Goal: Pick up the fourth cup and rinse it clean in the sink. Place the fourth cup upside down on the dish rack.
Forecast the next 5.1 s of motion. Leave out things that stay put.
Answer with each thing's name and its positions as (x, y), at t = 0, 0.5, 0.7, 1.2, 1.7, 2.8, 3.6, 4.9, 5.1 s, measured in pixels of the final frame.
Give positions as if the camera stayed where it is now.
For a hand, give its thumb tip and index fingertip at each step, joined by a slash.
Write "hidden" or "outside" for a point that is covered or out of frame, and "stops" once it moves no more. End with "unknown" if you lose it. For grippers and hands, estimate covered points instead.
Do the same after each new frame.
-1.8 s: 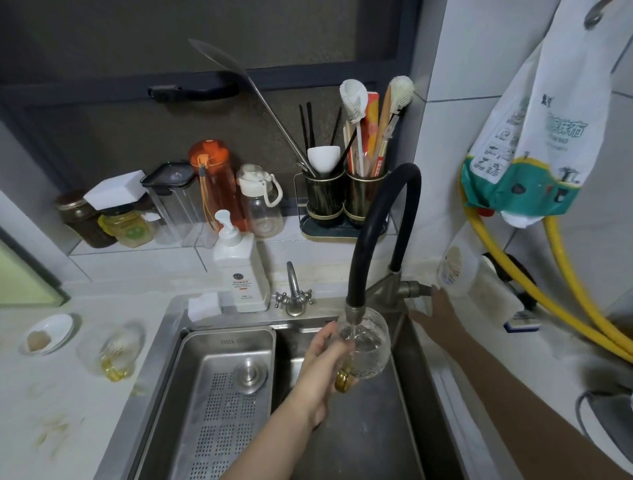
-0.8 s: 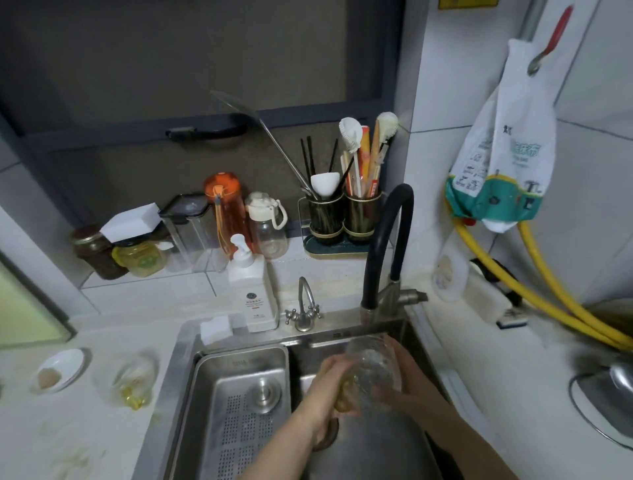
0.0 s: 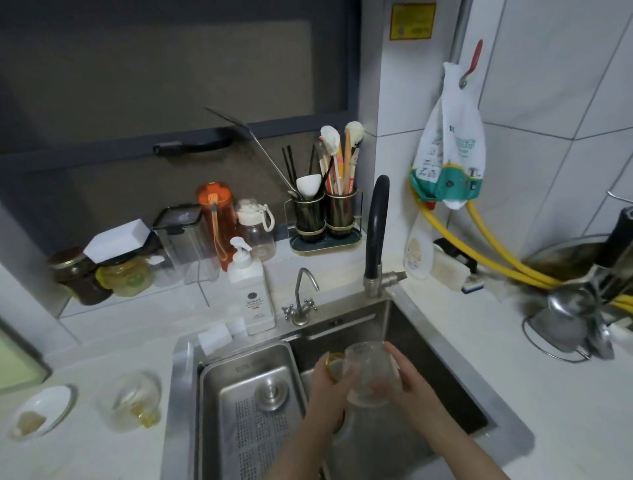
clear glass cup with gold handle: (370, 374) (375, 382) (378, 373) (391, 374) (380, 385) outside outside outside outside
left hand: (370, 358)/(351, 369) (361, 377)/(364, 356) (360, 360)/(364, 346) (371, 367)/(386, 375) (367, 382)/(365, 378) outside outside outside outside
right hand: (370, 381)/(376, 346) (368, 375)/(379, 355) (377, 373)/(388, 347) (406, 372)/(410, 362) (397, 381)/(397, 356) outside outside outside outside

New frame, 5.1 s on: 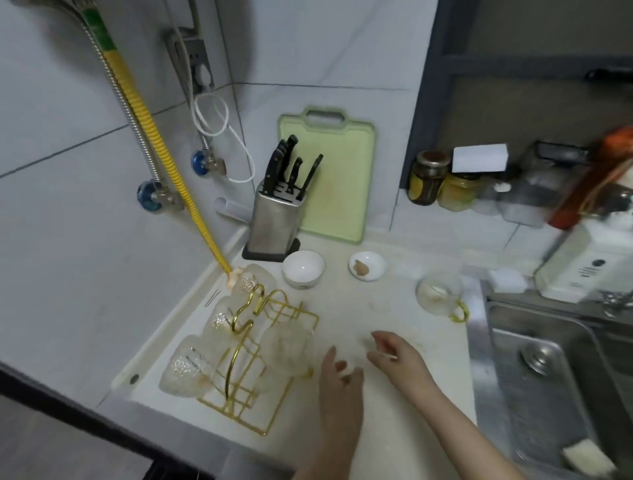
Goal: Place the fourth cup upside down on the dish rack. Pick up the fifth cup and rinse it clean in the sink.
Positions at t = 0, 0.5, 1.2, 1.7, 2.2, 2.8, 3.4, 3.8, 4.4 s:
clear glass cup with gold handle: (441, 295) (441, 295) (440, 293) (487, 304) outside outside outside outside outside
left hand: (358, 370)/(335, 346) (432, 337)/(420, 315) (442, 303)/(424, 270) (495, 324)/(482, 277) outside outside outside outside outside
right hand: (368, 357)/(369, 337) (476, 343)/(478, 330) (450, 299)/(453, 281) (503, 325)/(515, 295) outside outside outside outside outside

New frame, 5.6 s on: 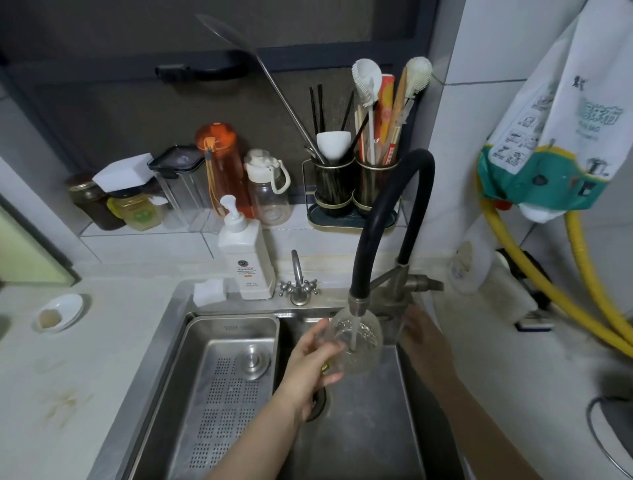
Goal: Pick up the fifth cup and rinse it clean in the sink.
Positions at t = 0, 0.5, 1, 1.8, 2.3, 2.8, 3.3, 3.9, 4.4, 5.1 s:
clear glass cup with gold handle: (353, 339) (348, 350) (364, 343) (357, 341) (348, 346) (355, 346) (344, 367) (348, 372) (365, 364) (342, 348)
left hand: (349, 342)/(333, 317) (330, 343)/(330, 327) (339, 339)/(335, 337) (333, 341)/(328, 339) (324, 345)/(318, 344) (329, 344)/(322, 344) (330, 342)/(322, 350) (342, 341)/(314, 337) (363, 334)/(344, 334) (320, 346)/(314, 345)
right hand: (400, 331)/(402, 312) (343, 376)/(350, 329) (358, 363)/(369, 323) (337, 350)/(353, 335) (327, 370)/(350, 336) (341, 360)/(355, 330) (340, 356)/(347, 350) (351, 343)/(349, 360) (366, 341)/(369, 357) (331, 377)/(347, 332)

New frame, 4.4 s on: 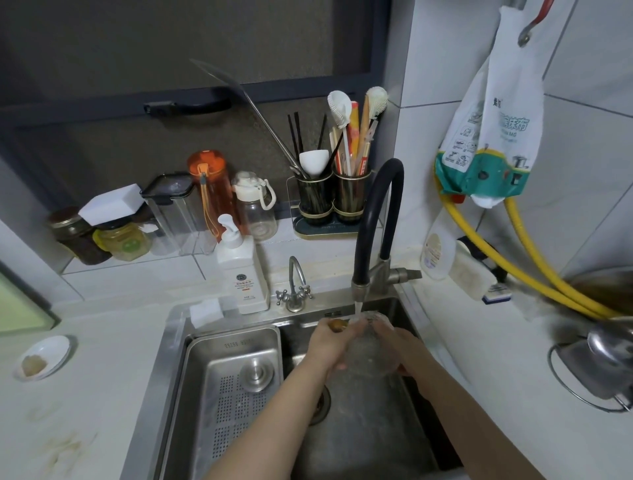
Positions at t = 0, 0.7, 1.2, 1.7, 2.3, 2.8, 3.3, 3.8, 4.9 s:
clear glass cup with gold handle: (371, 344) (349, 334) (353, 323) (370, 330) (356, 330) (357, 334) (352, 339) (375, 334) (350, 330)
left hand: (367, 317)/(349, 322) (329, 336)/(323, 337) (331, 327)/(328, 326) (349, 330)/(345, 330) (335, 331)/(329, 332) (331, 320)/(329, 328) (342, 315)/(332, 315) (365, 302)/(345, 303) (347, 321)/(332, 307)
right hand: (369, 325)/(373, 338) (344, 361)/(352, 319) (346, 346)/(358, 304) (361, 349)/(372, 315) (356, 347)/(360, 313) (350, 352)/(356, 319) (352, 317)/(354, 301) (375, 316)/(377, 311) (349, 357)/(340, 332)

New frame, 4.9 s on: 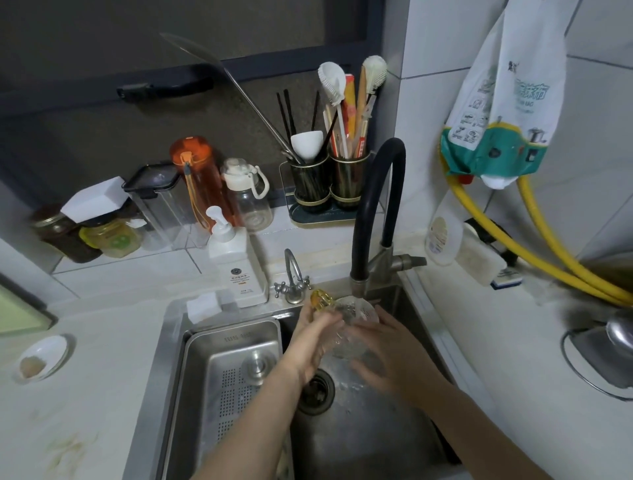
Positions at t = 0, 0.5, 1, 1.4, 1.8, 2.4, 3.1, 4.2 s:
left hand: (346, 317)/(331, 300) (354, 312)/(333, 282) (349, 302)/(337, 277) (340, 301)/(343, 295) (346, 296)/(355, 304) (339, 281)/(345, 294) (357, 303)/(338, 290) (341, 309)/(336, 320)
right hand: (349, 356)/(339, 329) (342, 362)/(340, 350) (336, 345)/(329, 335) (336, 319)/(321, 315) (337, 347)/(331, 306) (345, 328)/(335, 329) (347, 305)/(332, 307) (353, 328)/(358, 343)

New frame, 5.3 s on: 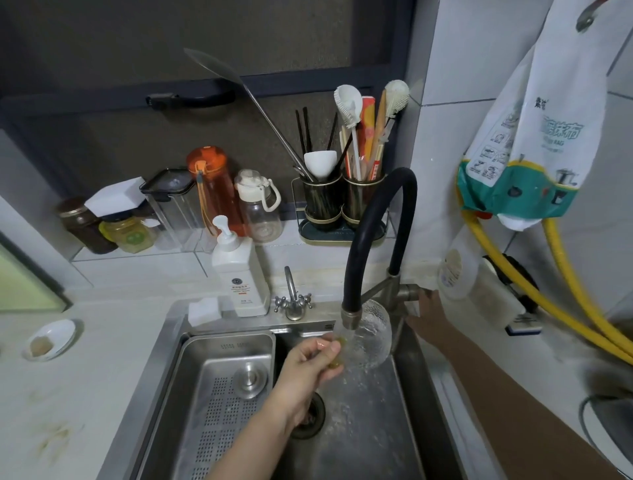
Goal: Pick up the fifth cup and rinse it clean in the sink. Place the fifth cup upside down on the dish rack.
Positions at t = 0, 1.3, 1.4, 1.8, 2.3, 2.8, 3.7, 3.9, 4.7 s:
clear glass cup with gold handle: (362, 336) (347, 473) outside outside outside outside outside outside outside
left hand: (340, 347)/(337, 354) (324, 460)/(322, 417) (326, 474)/(329, 430) (314, 445)/(328, 437) (331, 474)/(333, 444) outside/(239, 463) outside outside outside
right hand: (404, 313)/(417, 295) (352, 457)/(367, 434) (347, 460)/(367, 436) (333, 479)/(358, 438) (353, 479)/(367, 463) (264, 477)/(284, 426) outside outside outside

